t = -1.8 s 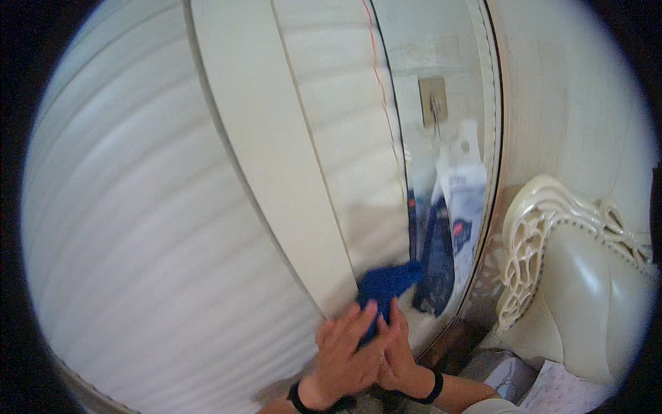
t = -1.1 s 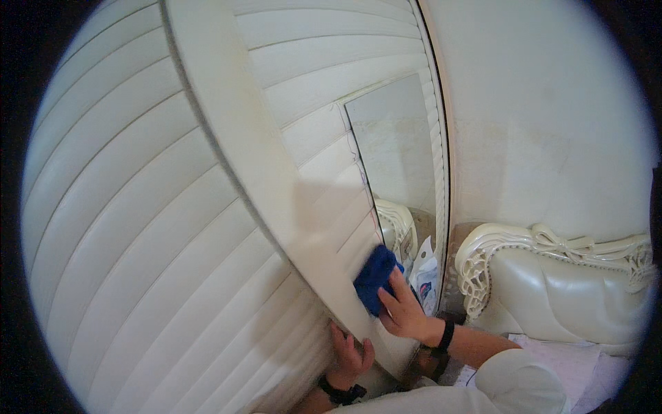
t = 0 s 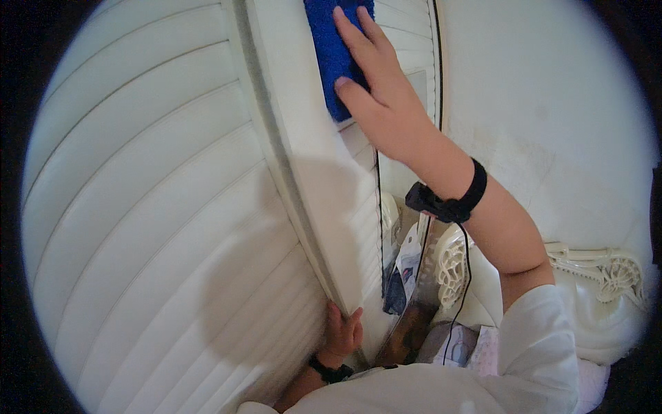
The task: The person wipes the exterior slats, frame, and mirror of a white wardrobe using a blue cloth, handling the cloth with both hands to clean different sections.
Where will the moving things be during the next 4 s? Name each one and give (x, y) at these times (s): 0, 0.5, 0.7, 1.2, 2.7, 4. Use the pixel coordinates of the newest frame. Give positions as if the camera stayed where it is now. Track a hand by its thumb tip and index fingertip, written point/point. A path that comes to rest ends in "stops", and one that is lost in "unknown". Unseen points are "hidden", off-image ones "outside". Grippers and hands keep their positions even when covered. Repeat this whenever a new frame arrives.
blue cleaning cloth: (336, 52) (356, 137) (366, 210) (370, 295) (354, 150) (319, 355)
left hand: (357, 322)/(360, 310) (351, 326)/(358, 314) (352, 327)/(356, 317) (345, 328)/(354, 317) (353, 337)/(350, 325) outside
right hand: (346, 83)/(339, 20) (355, 203)/(350, 153) (358, 257)/(356, 229) (367, 318)/(361, 307) (354, 219)/(350, 166) (329, 364)/(320, 356)

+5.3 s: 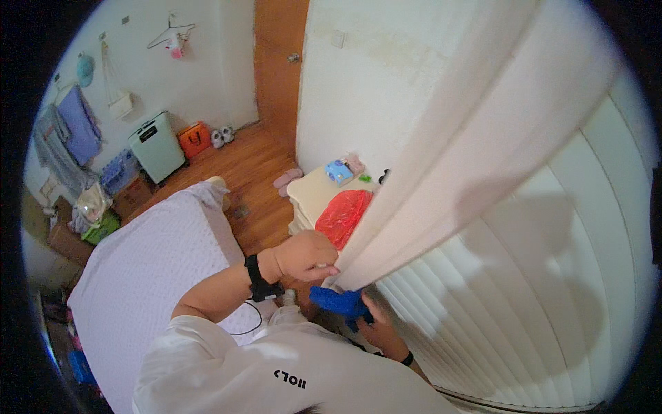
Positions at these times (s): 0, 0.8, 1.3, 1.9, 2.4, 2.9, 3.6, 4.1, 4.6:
blue cleaning cloth: (342, 304) (345, 319) (336, 317) (333, 321) (334, 313) (294, 324) (270, 285) (266, 305) (271, 316)
left hand: (335, 273)/(326, 264) (342, 284)/(346, 272) (343, 282)/(350, 262) (343, 270)/(354, 275) (328, 283)/(339, 288) (292, 307)/(307, 316) (280, 285)/(285, 291) (272, 300)/(281, 315) (292, 313)/(299, 333)
right hand: (359, 319)/(360, 294) (357, 336)/(365, 314) (356, 336)/(366, 315) (341, 325)/(357, 317) (326, 325)/(361, 322) (277, 332)/(310, 343) (253, 284)/(270, 306) (250, 306)/(266, 347) (258, 344)/(267, 355)

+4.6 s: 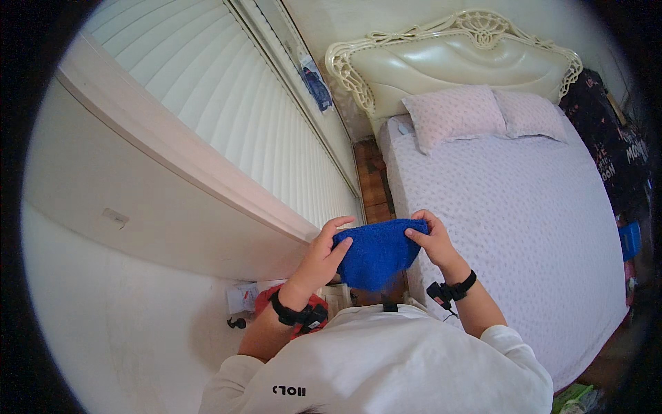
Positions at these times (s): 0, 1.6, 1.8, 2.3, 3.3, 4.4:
blue cleaning cloth: (376, 252) (371, 257) (361, 269) (321, 256) (163, 116) hidden
left hand: (352, 241)/(355, 223) (364, 259)/(360, 234) (346, 254)/(345, 231) (302, 257)/(301, 230) (170, 148)/(153, 104) unknown
right hand: (404, 234)/(402, 224) (375, 261)/(372, 231) (364, 263)/(362, 253) (348, 259)/(336, 234) (379, 242)/(373, 231) (411, 253)/(408, 247)

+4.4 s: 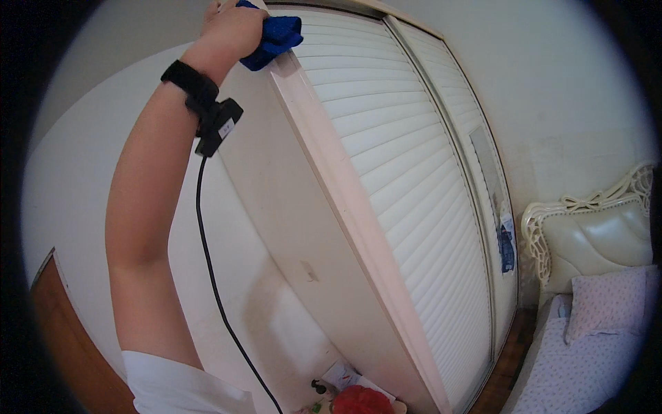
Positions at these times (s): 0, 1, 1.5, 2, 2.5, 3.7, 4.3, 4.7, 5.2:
blue cleaning cloth: (271, 39) (250, 26) (307, 106) (356, 220) (279, 51) (282, 60) (381, 250) (357, 158) (299, 52)
left hand: (244, 24)/(263, 16) (253, 24)/(253, 4) (307, 125)/(316, 78) (357, 256)/(384, 214) (285, 58)/(290, 31) (271, 62)/(290, 35) (373, 282)/(402, 251) (352, 174)/(371, 148) (296, 55)/(300, 27)

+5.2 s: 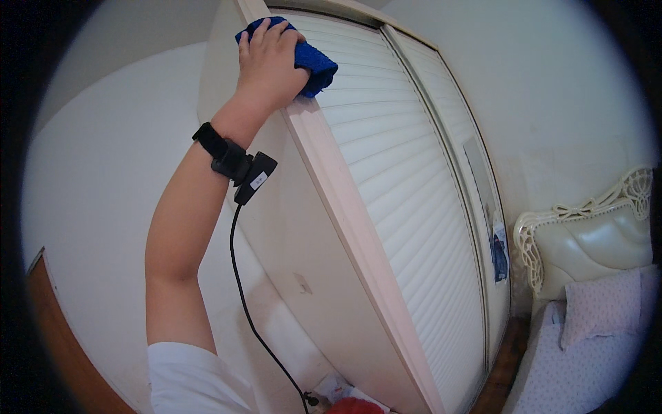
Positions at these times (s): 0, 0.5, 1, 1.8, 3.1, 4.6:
blue cleaning cloth: (297, 59) (326, 118) (355, 216) (380, 259) (404, 299) (439, 403)
left hand: (294, 62)/(299, 34) (324, 134)/(335, 108) (366, 251)/(379, 222) (373, 286)/(373, 259) (403, 367)/(401, 349) (398, 372)/(390, 354)
right hand: outside (510, 367)/(509, 361) (450, 331)/(441, 300) (384, 293)/(394, 256) (402, 333)/(404, 294) outside/(439, 406)

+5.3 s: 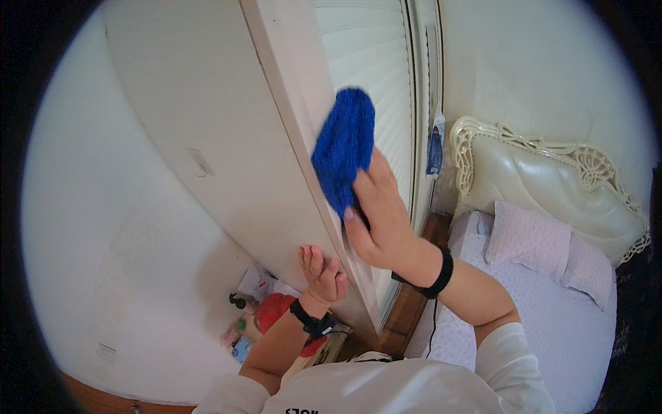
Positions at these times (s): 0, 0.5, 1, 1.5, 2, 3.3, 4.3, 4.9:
blue cleaning cloth: (344, 147) (297, 38) (345, 244) (370, 315) (355, 282) (367, 300) (369, 322) (370, 333)
left hand: (342, 275)/(336, 257) (341, 274)/(334, 254) (330, 278)/(301, 250) (336, 274)/(303, 248) (326, 276)/(308, 249) (353, 287)/(361, 278) (370, 326)/(362, 308) (375, 330)/(362, 317)
right hand: (350, 212)/(342, 175) (317, 66)/outside (346, 286)/(348, 263) (364, 326)/(372, 313) (352, 311)/(357, 290) (375, 296)/(382, 278) (370, 324)/(375, 316) (376, 329)/(379, 324)

